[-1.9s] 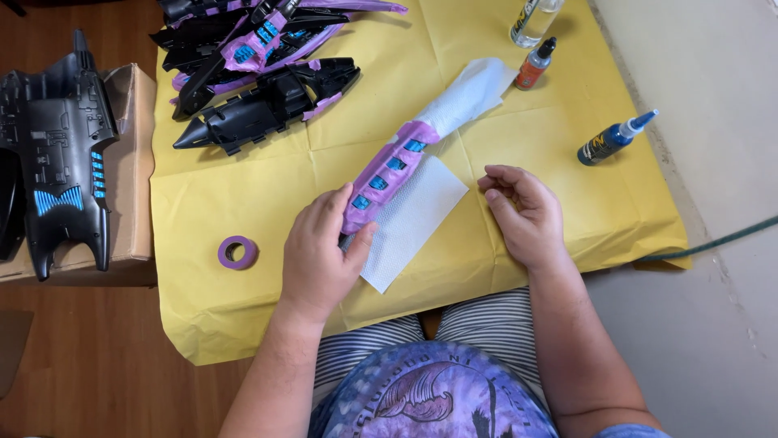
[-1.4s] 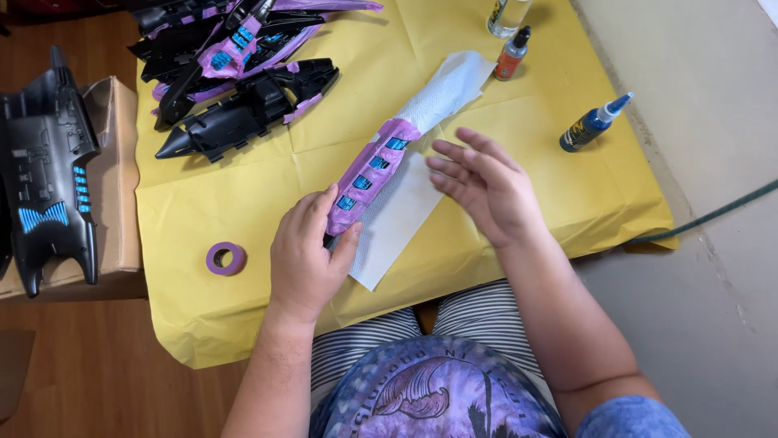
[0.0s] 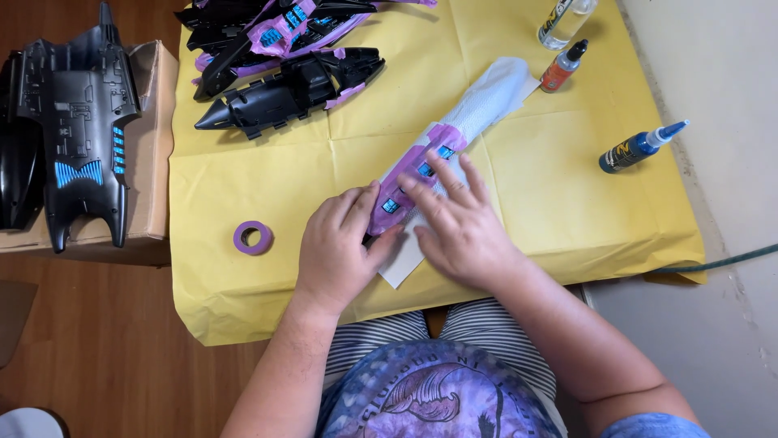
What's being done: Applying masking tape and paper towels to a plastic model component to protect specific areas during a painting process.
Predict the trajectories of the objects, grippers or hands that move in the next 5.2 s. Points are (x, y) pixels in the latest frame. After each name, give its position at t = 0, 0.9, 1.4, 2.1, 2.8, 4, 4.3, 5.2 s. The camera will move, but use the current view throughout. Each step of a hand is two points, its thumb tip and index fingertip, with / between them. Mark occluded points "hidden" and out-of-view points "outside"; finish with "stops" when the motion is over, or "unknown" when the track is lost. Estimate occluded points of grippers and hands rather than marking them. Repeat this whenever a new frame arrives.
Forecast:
right hand: (420, 219)/(408, 172) (412, 234)/(395, 196) (415, 235)/(398, 197) (401, 256)/(380, 219) (412, 259)/(389, 225) (422, 249)/(409, 214) (426, 247)/(411, 209) (423, 234)/(412, 190)

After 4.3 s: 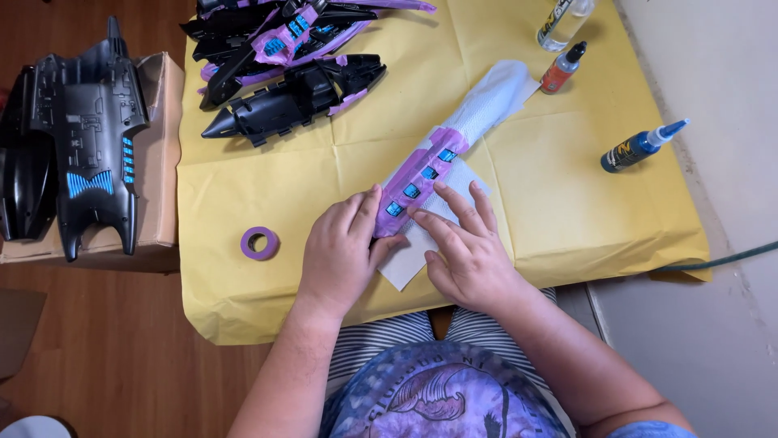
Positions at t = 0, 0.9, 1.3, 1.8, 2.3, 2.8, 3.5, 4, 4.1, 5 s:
right hand: (427, 249)/(412, 212) (424, 236)/(413, 193) (433, 223)/(420, 178) (440, 241)/(422, 203) (452, 223)/(444, 178) (445, 214)/(440, 166) (469, 196)/(470, 144) (477, 183)/(480, 131) (478, 183)/(482, 130) (490, 176)/(491, 135)

